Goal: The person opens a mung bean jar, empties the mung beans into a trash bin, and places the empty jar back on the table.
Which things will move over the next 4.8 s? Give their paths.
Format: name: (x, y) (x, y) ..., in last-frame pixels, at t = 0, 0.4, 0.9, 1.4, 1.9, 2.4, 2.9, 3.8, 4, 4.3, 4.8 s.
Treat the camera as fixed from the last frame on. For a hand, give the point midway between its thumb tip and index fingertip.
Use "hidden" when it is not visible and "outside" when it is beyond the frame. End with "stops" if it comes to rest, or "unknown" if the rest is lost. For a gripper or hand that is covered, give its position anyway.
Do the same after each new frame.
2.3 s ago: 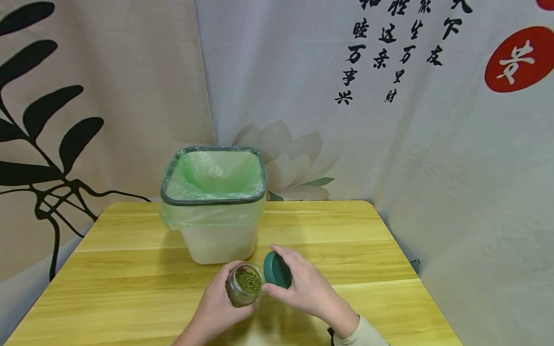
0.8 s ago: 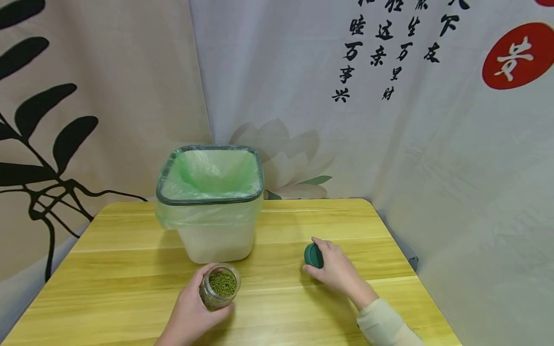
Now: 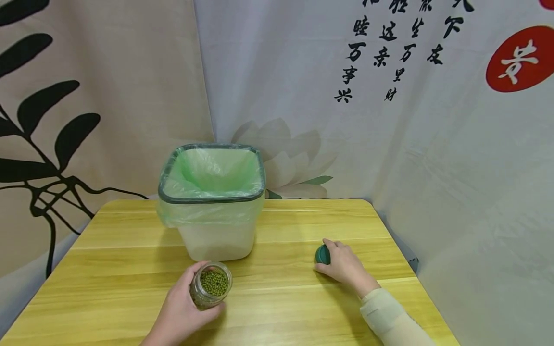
clear plastic mung bean jar: (210, 286) (210, 286) (209, 286) (206, 286) (202, 286) (201, 286) (200, 284) (172, 264) (161, 252) (153, 232) (158, 187)
round teal jar lid: (323, 256) (323, 257) (323, 258) (323, 258) (323, 258) (323, 258) (323, 258) (327, 267) (327, 267) (327, 267) hidden
left hand: (214, 283) (214, 282) (213, 282) (210, 282) (205, 282) (204, 281) (202, 281) (177, 261) (166, 250) (157, 230) (160, 187)
right hand: (314, 252) (315, 254) (315, 255) (315, 256) (315, 256) (315, 256) (314, 253) (293, 225) (283, 214) (268, 201) (244, 194)

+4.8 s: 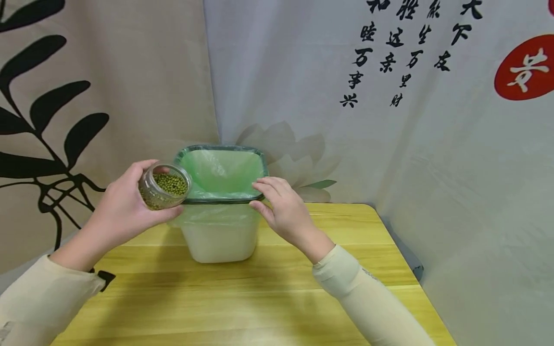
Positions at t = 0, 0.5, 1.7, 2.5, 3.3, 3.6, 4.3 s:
clear plastic mung bean jar: (164, 186) (184, 157) (200, 159) (203, 163) stops
left hand: (165, 187) (184, 159) (196, 163) (199, 166) stops
right hand: (247, 195) (242, 199) (240, 199) (260, 209) (273, 220) (277, 221) (280, 229)

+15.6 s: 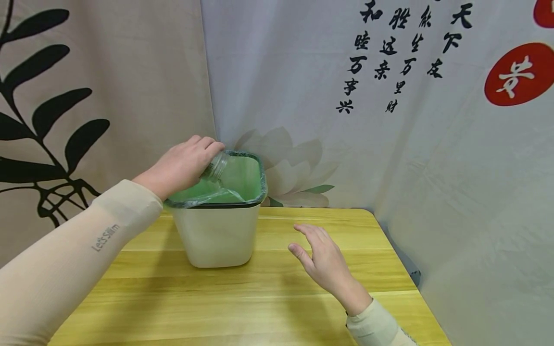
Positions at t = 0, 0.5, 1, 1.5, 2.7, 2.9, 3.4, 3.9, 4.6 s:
clear plastic mung bean jar: (215, 166) (213, 166) (215, 167) (218, 167) hidden hidden hidden (207, 172) (199, 160)
left hand: (207, 158) (206, 155) (207, 156) (210, 156) (212, 161) (210, 163) (203, 168) (195, 173) (198, 166)

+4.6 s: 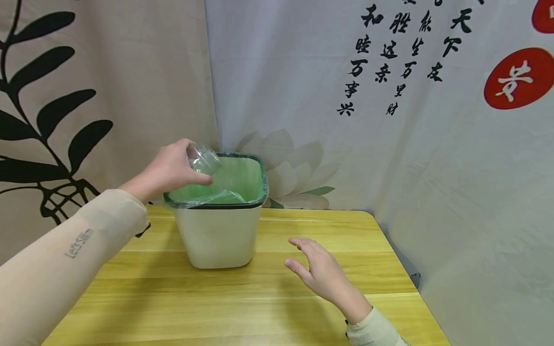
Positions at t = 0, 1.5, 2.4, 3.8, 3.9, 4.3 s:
clear plastic mung bean jar: (202, 161) (191, 153) (170, 158) (145, 180) (145, 182) (141, 193)
left hand: (201, 167) (196, 156) (177, 157) (157, 178) (156, 181) (153, 192)
right hand: (282, 250) (284, 251) (288, 251) (298, 251) stops

